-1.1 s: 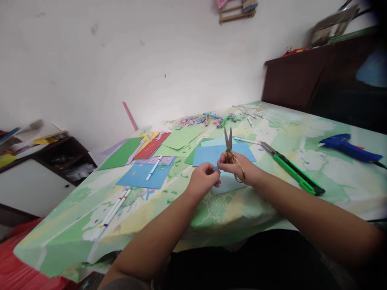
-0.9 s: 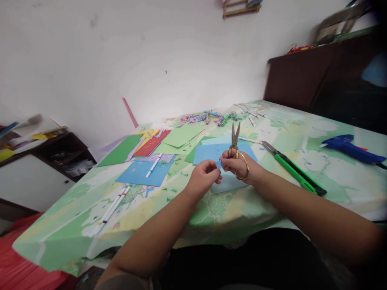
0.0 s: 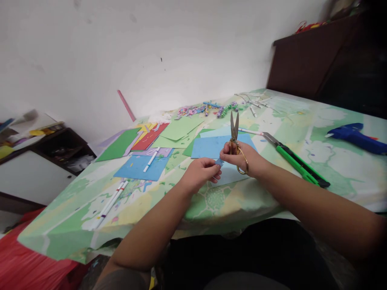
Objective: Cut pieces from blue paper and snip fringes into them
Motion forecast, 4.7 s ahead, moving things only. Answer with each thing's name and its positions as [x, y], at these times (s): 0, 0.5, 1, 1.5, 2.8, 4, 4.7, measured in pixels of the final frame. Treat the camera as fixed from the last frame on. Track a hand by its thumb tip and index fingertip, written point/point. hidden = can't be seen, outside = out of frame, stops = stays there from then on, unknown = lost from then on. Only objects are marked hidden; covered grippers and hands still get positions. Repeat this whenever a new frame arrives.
gold-handled scissors: [234, 140] [223, 154] [223, 160] stops
small fringed blue paper piece: [220, 162] [198, 144] [208, 149] [212, 152] stops
left hand: [224, 167]/[221, 170] [202, 148]/[203, 153] [210, 156]/[211, 159] [211, 159]/[213, 163] [212, 163]/[213, 167] [213, 162]/[212, 168] [215, 160]/[213, 167]
right hand: [221, 157]/[225, 153] [217, 165]/[229, 163] [215, 171]/[231, 169] [217, 175]/[230, 172] [217, 177]/[230, 172] [216, 180]/[233, 171] [218, 177]/[230, 172]

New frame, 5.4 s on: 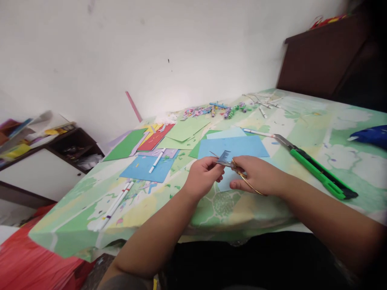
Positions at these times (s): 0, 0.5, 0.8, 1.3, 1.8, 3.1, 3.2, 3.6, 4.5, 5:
right hand: [227, 185]/[238, 175] [230, 186]/[237, 178] [230, 185]/[238, 178] [228, 185]/[244, 177] [229, 179]/[245, 177] [232, 176]/[247, 174] [232, 176]/[247, 175] [232, 178]/[248, 175] [231, 179]/[243, 173] [231, 181]/[244, 175]

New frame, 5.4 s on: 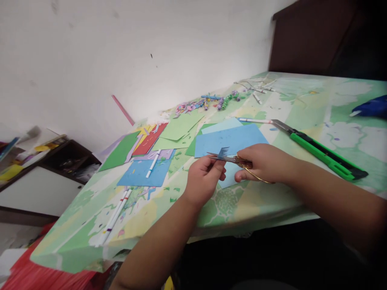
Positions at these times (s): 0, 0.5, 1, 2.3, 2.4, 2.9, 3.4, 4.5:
gold-handled scissors: [235, 160] [236, 158] [234, 160] [237, 159] [237, 156] [247, 136] stops
small fringed blue paper piece: [223, 153] [221, 154] [223, 156] [224, 152] [221, 151] [217, 151] [229, 157] [238, 153]
left hand: [224, 160]/[224, 170] [223, 159]/[224, 168] [221, 161]/[225, 171] [223, 160]/[224, 171] [221, 158]/[224, 169] [217, 159]/[217, 163] [230, 164]/[229, 167] [229, 162]/[229, 161]
right hand: [231, 177]/[246, 168] [233, 177]/[245, 165] [233, 178]/[244, 167] [234, 180]/[251, 166] [234, 177]/[249, 164] [232, 154]/[239, 154] [229, 157]/[235, 151] [235, 143]/[241, 148]

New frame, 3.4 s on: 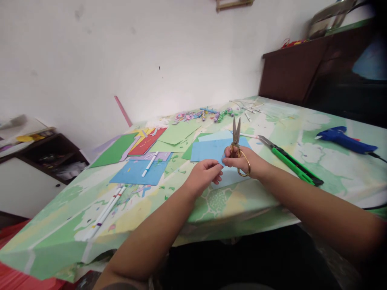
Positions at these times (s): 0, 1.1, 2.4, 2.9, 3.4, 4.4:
gold-handled scissors: [236, 145] [237, 144] [230, 153] [227, 158] [225, 164] [226, 164]
small fringed blue paper piece: [222, 162] [230, 159] [209, 152] [204, 150] [206, 152] [214, 155]
left hand: [223, 167]/[222, 170] [222, 166]/[222, 166] [211, 153]/[208, 154] [205, 155]/[204, 152] [203, 155]/[196, 158] [209, 159]/[201, 162]
right hand: [223, 161]/[227, 157] [228, 151]/[232, 155] [222, 162]/[224, 163] [223, 166]/[229, 167] [222, 173]/[227, 173] [221, 173]/[235, 172]

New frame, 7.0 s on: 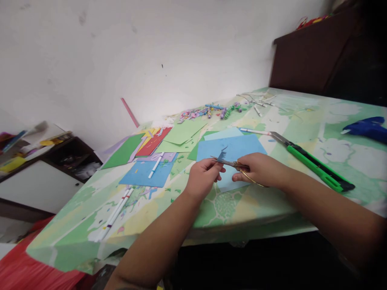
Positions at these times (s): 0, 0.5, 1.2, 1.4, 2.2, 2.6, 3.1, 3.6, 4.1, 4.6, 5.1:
gold-handled scissors: [235, 165] [236, 165] [236, 165] [235, 166] [234, 165] [233, 166] [234, 165] [236, 157] [237, 153] [239, 154] [236, 169]
small fringed blue paper piece: [221, 155] [222, 156] [220, 156] [220, 158] [217, 156] [219, 159] [235, 175] [235, 175] [233, 196] [214, 163] [209, 160]
left hand: [222, 163]/[224, 171] [223, 163]/[224, 172] [222, 165]/[222, 169] [221, 166]/[221, 170] [217, 163]/[216, 169] [219, 165]/[219, 169] [216, 163]/[221, 166] [239, 186]/[235, 173] [238, 203]/[239, 197] [217, 160]/[215, 158] [210, 157]/[209, 156]
right hand: [231, 178]/[247, 174] [231, 181]/[249, 173] [231, 179]/[247, 175] [231, 181]/[246, 176] [230, 179]/[243, 175] [230, 180]/[243, 177] [235, 175]/[242, 175] [231, 166]/[245, 168] [232, 162]/[245, 165] [231, 162]/[245, 163] [238, 180]/[245, 174]

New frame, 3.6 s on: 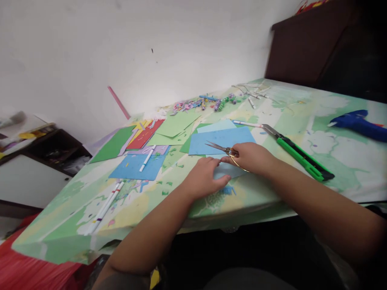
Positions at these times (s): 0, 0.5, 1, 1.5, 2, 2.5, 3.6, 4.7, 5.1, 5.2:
gold-handled scissors: [227, 151] [228, 147] [230, 148] [227, 163] [227, 164] [229, 163] [227, 166] [231, 167] [231, 166] [234, 162]
small fringed blue paper piece: [227, 190] [223, 189] [205, 157] [200, 154] [206, 164] [209, 164] [211, 167] [212, 170] stops
left hand: [229, 179]/[226, 167] [227, 195]/[229, 190] [207, 154]/[206, 152] [201, 151]/[201, 150] [207, 161]/[209, 162] [208, 163]/[210, 165] [209, 165]/[212, 167] [215, 166]/[217, 165] stops
right hand: [222, 160]/[236, 161] [223, 155]/[236, 158] [222, 155]/[235, 157] [228, 173]/[235, 167] [229, 173]/[235, 168] [231, 175]/[239, 169] [231, 177]/[240, 171] [224, 180]/[242, 180] [224, 178]/[243, 177] [227, 173]/[245, 173]

